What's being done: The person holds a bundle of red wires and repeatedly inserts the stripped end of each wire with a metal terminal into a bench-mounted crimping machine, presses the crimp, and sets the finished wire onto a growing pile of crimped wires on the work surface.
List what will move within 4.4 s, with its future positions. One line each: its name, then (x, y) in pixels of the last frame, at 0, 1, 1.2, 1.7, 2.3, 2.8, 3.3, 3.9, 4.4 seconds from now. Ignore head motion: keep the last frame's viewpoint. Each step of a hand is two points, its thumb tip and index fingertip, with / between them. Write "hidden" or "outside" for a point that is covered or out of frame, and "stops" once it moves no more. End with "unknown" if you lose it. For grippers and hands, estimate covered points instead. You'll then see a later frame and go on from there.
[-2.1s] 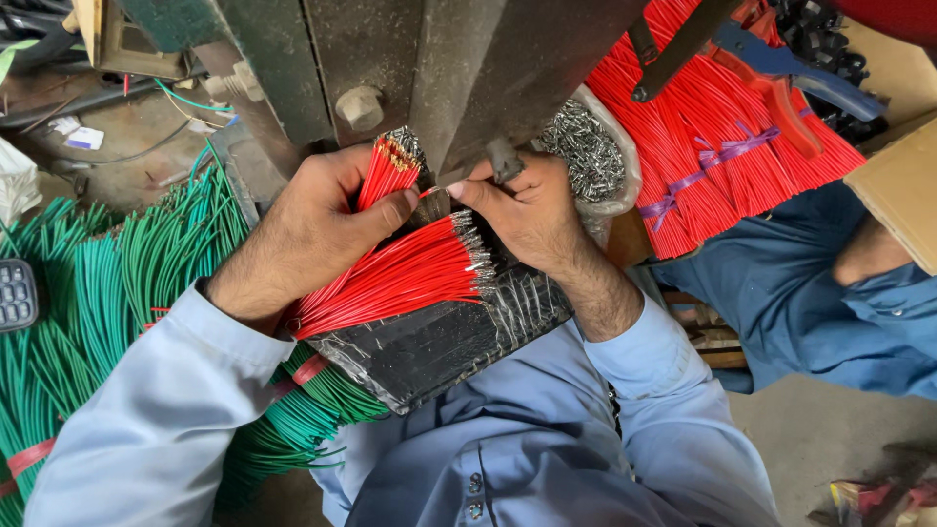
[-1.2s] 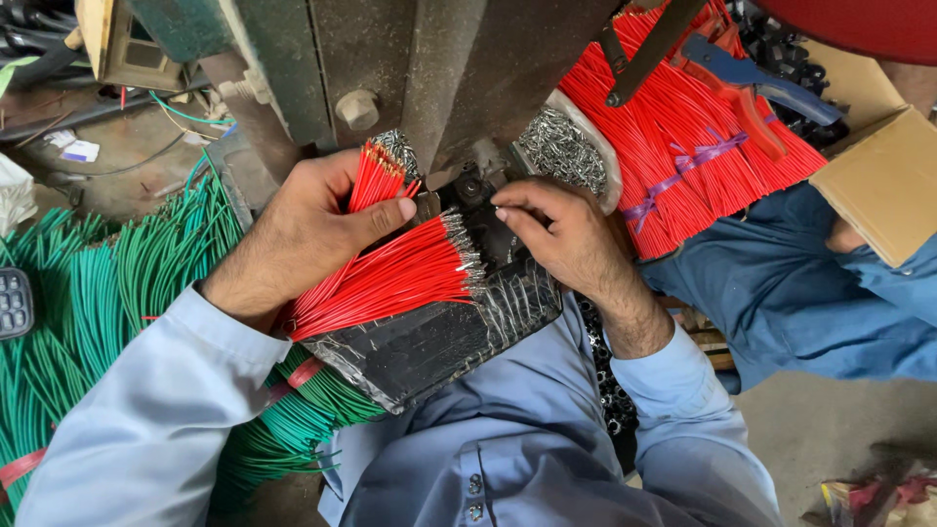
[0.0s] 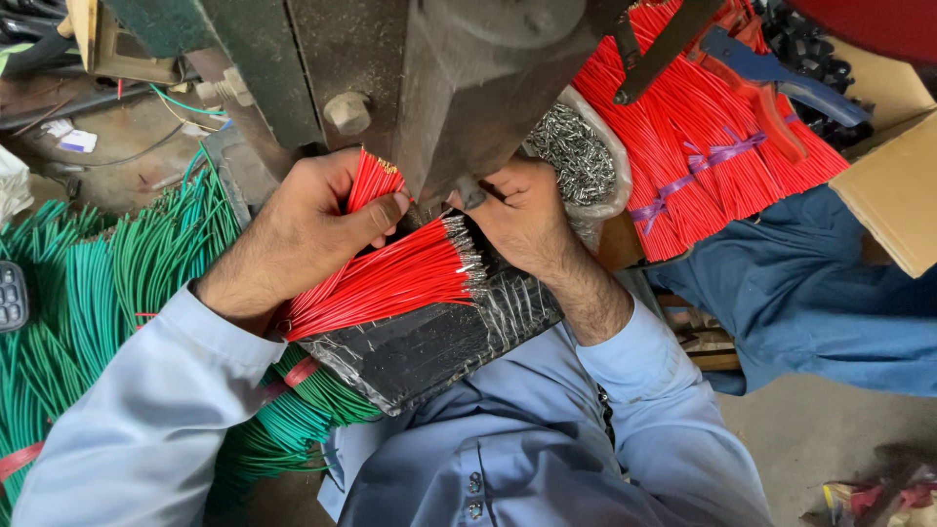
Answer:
bundle of red wires: (370, 186) (396, 209) (402, 209) (403, 205) (396, 201) (381, 195) (384, 191) (379, 186) (377, 180)
left hand: (403, 202)/(404, 204) (433, 211)/(427, 205) (447, 199)/(435, 199) (443, 209)/(429, 210) (433, 219)/(423, 215) (415, 209)/(411, 218) (417, 215)/(415, 216) (413, 210)/(409, 208) (408, 200)/(406, 207)
right hand: (453, 191)/(461, 198) (612, 250)/(612, 240) (622, 251)/(624, 241) (617, 245)/(617, 235) (576, 248)/(573, 241) (555, 242)/(548, 235) (557, 239)/(553, 228) (528, 224)/(525, 215) (461, 186)/(462, 184)

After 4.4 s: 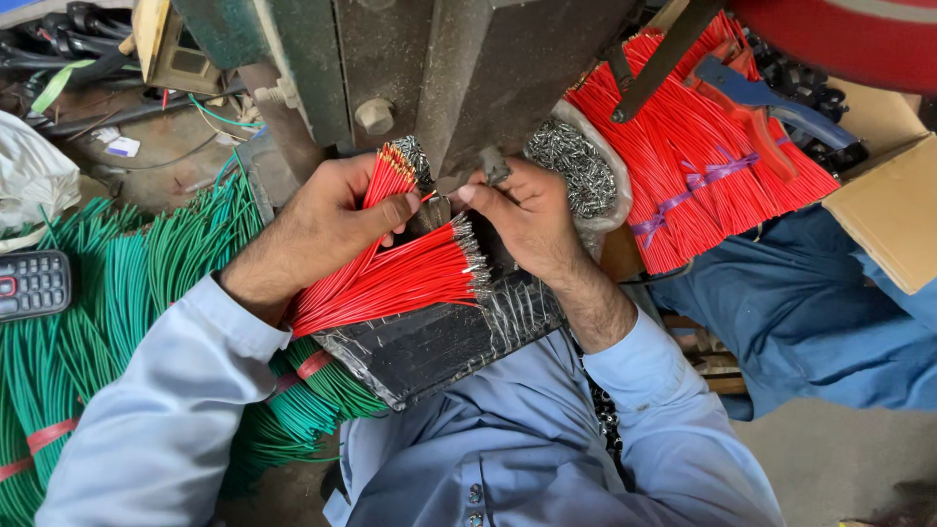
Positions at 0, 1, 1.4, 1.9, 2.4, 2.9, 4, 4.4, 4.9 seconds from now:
single red wire: (426, 198) (429, 218) hidden hidden hidden hidden hidden hidden hidden
left hand: (414, 203)/(412, 210) (425, 227)/(418, 222) (426, 222)/(421, 222) (415, 209)/(418, 210) (415, 204)/(416, 206) (415, 203)/(416, 204) (414, 211)/(417, 209) (413, 215)/(418, 212) (412, 219)/(420, 216)
right hand: (463, 193)/(464, 191) (500, 228)/(489, 219) (515, 258)/(514, 249) (470, 198)/(467, 186) (457, 199)/(460, 199) (453, 199)/(455, 199) (579, 198)/(570, 188) (598, 167)/(590, 157) (522, 258)/(512, 249)

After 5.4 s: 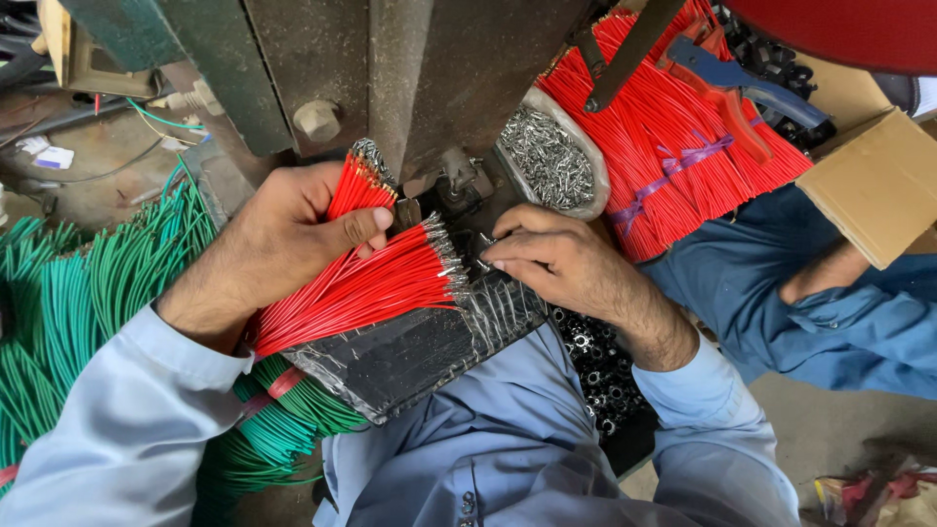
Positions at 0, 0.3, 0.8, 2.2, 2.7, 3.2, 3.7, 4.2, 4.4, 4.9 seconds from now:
single red wire: hidden hidden hidden hidden hidden hidden (397, 201) (399, 203) (411, 229) hidden
small metal terminal: hidden (485, 238) hidden (413, 202) hidden hidden hidden hidden hidden hidden
right hand: (503, 266)/(490, 253) (498, 250)/(496, 242) (493, 221)/(493, 212) (438, 214)/(431, 201) (495, 245)/(487, 226) (485, 223)/(492, 215) (432, 198)/(433, 198) (427, 199)/(429, 197) (454, 231)/(445, 220) (490, 236)/(485, 226)

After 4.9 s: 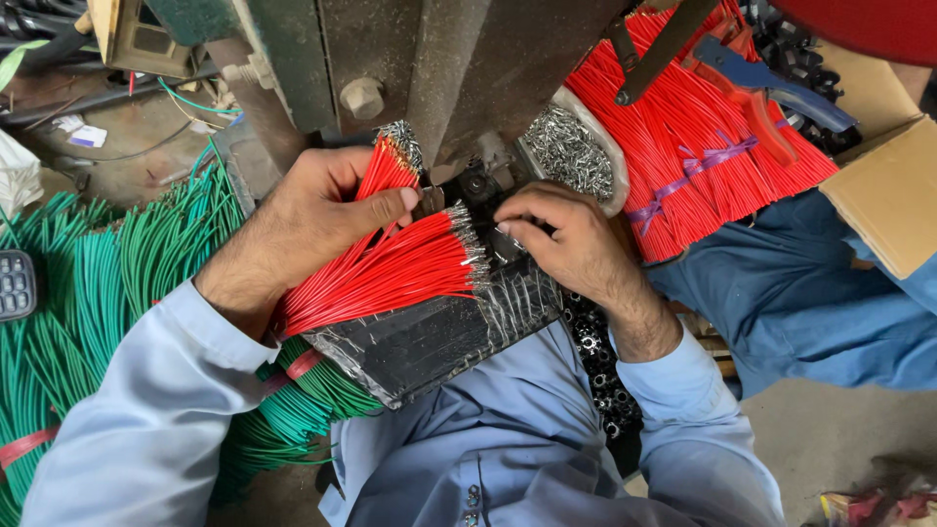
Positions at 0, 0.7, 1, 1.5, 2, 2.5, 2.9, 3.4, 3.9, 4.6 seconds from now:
single red wire: hidden hidden hidden hidden hidden (421, 189) (425, 188) (429, 212) hidden hidden
right hand: (509, 226)/(504, 217) (451, 186)/(454, 189) (456, 184)/(459, 188) (519, 215)/(508, 205) (520, 215)/(519, 209) (459, 181)/(452, 171) (452, 186)/(459, 189) (469, 206)/(461, 196) (515, 214)/(512, 207) (454, 185)/(456, 186)

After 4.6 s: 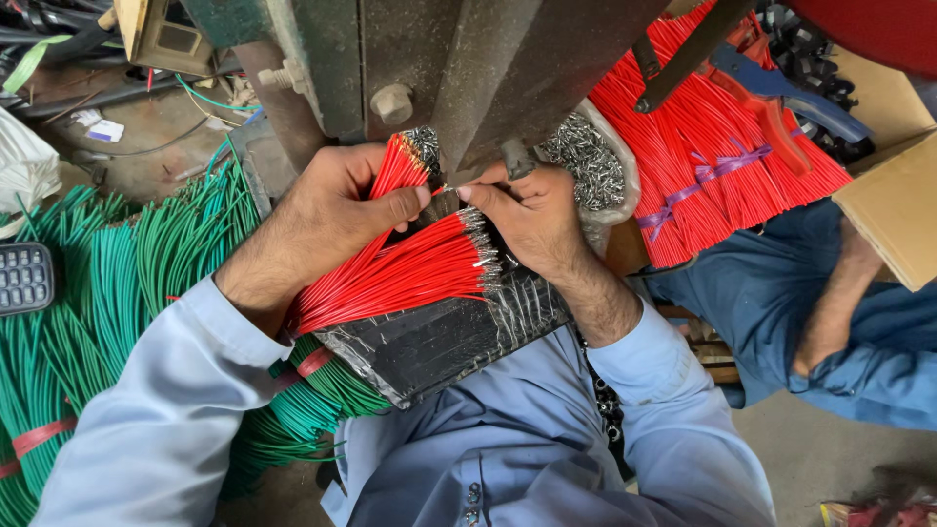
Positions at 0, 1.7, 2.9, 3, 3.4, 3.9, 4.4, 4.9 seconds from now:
bundle of red wires: (397, 173) (409, 194) (397, 175) (397, 174) (400, 174) (406, 184) (399, 176) (399, 175)
left hand: (425, 197)/(419, 201) (437, 228)/(439, 214) (421, 200)/(418, 207) (421, 196)/(417, 204) (424, 197)/(421, 205) (432, 210)/(431, 208) (427, 202)/(426, 204) (424, 197)/(426, 205)
right hand: (468, 188)/(470, 189) outside/(798, 507) (476, 189)/(475, 182) (476, 187)/(468, 191) (466, 189)/(474, 193) (510, 220)/(504, 206) (510, 182)/(506, 178) (466, 189)/(474, 193)

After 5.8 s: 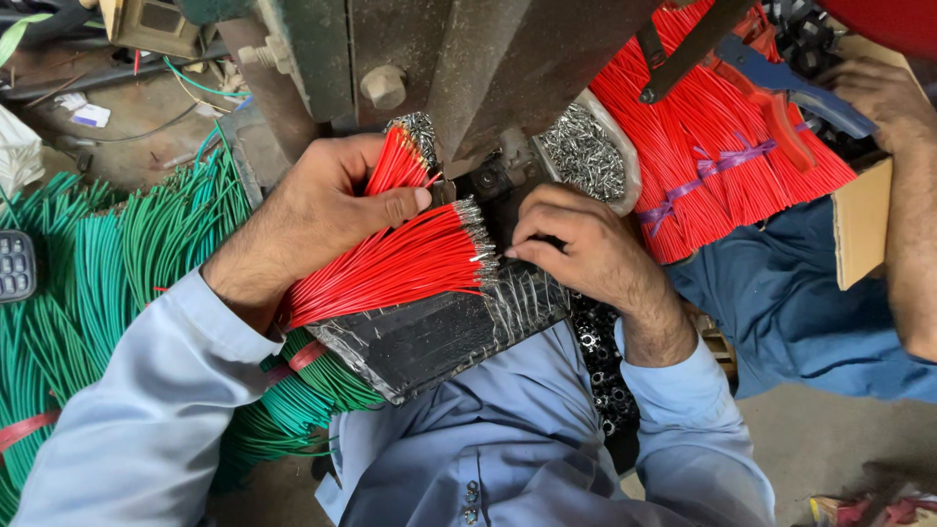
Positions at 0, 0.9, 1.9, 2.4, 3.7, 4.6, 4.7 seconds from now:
right hand: (513, 251)/(519, 241) (466, 181)/(473, 185) (526, 245)/(526, 236) (485, 177)/(487, 171) (580, 181)/(569, 160) (541, 214)/(550, 207) (541, 200)/(552, 195)

